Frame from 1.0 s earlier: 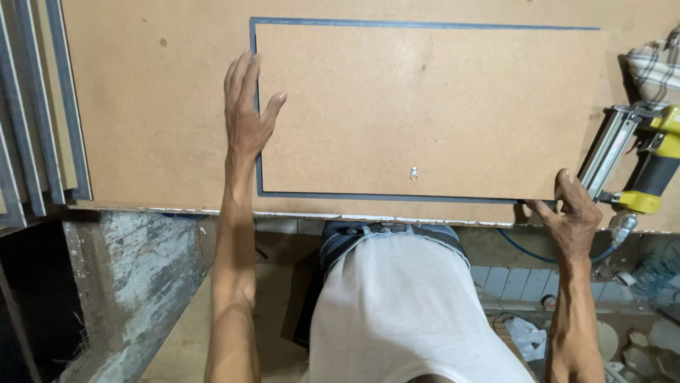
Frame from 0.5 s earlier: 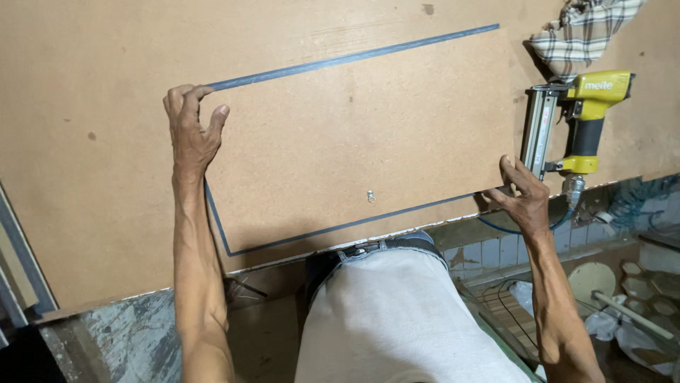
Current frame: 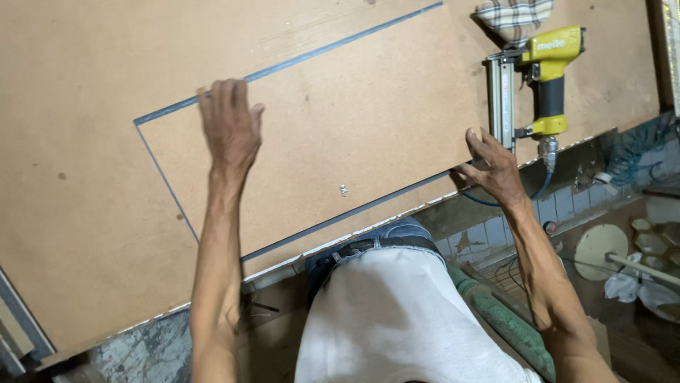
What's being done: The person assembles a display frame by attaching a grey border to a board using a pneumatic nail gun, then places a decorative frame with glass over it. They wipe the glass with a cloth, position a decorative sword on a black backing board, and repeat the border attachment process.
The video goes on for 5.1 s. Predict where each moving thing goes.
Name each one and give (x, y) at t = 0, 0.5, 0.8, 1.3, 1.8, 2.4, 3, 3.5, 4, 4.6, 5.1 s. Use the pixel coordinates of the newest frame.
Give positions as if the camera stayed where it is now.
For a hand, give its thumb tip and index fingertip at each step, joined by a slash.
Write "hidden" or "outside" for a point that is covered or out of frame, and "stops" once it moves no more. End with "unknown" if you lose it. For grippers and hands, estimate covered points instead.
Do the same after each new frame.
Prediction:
yellow pneumatic nail gun: (537, 85) (537, 85) (537, 85) (537, 85) (529, 93) (542, 150) (540, 154) (551, 120) (523, 75) (527, 73) (572, 68)
left hand: (264, 104)/(243, 77) (440, 56)/(404, 22) (422, 71)/(390, 32) (428, 67)/(402, 28) (444, 55)/(415, 20) (447, 51)/(417, 5) (449, 49)/(419, 15) (450, 40)/(444, 9) (435, 48)/(447, 38) (436, 49)/(446, 40) (432, 60)/(444, 54)
right hand: (458, 170)/(470, 130) (434, 182)/(445, 145) (432, 186)/(435, 151) (453, 190)/(456, 148) (529, 111)/(530, 94) (585, 153)/(561, 132) (569, 166)/(550, 136) (578, 132)/(559, 109) (545, 91)/(534, 65) (559, 83)/(546, 60) (572, 101)/(562, 86)

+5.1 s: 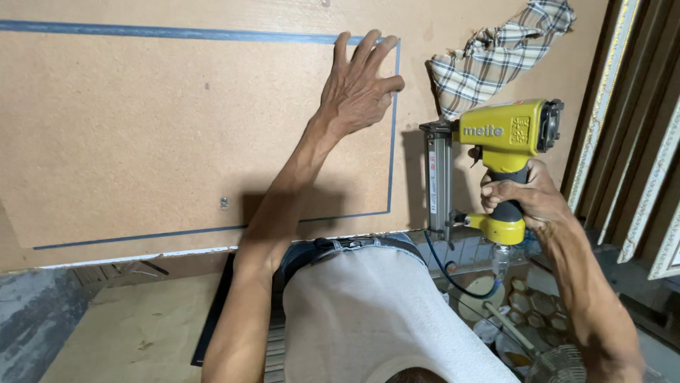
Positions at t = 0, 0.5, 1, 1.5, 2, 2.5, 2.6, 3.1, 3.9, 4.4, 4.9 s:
yellow pneumatic nail gun: (494, 160) (538, 148) (546, 175) (547, 177) (512, 186) (504, 180) (505, 182) (502, 177) (501, 176) (488, 181) (477, 187)
strip of nails: hidden hidden hidden hidden hidden hidden hidden hidden (504, 17) (460, 126) (453, 138)
left hand: (384, 91)/(396, 90) (437, 157)/(437, 162) (431, 144)/(427, 167) (385, 146)/(379, 150) outside (460, 1)/outside outside outside (509, 6)/(506, 4) (464, 117)/(473, 116) (456, 136)/(463, 124)
right hand: (485, 188)/(484, 170) (533, 167)/(517, 130) (526, 188)/(529, 149) (550, 183)/(555, 155) (515, 197)/(516, 184) (502, 193)/(504, 169) (503, 193)/(504, 172) (496, 188)/(498, 164) (500, 189)/(502, 159) (486, 185)/(487, 158) (472, 191)/(475, 164)

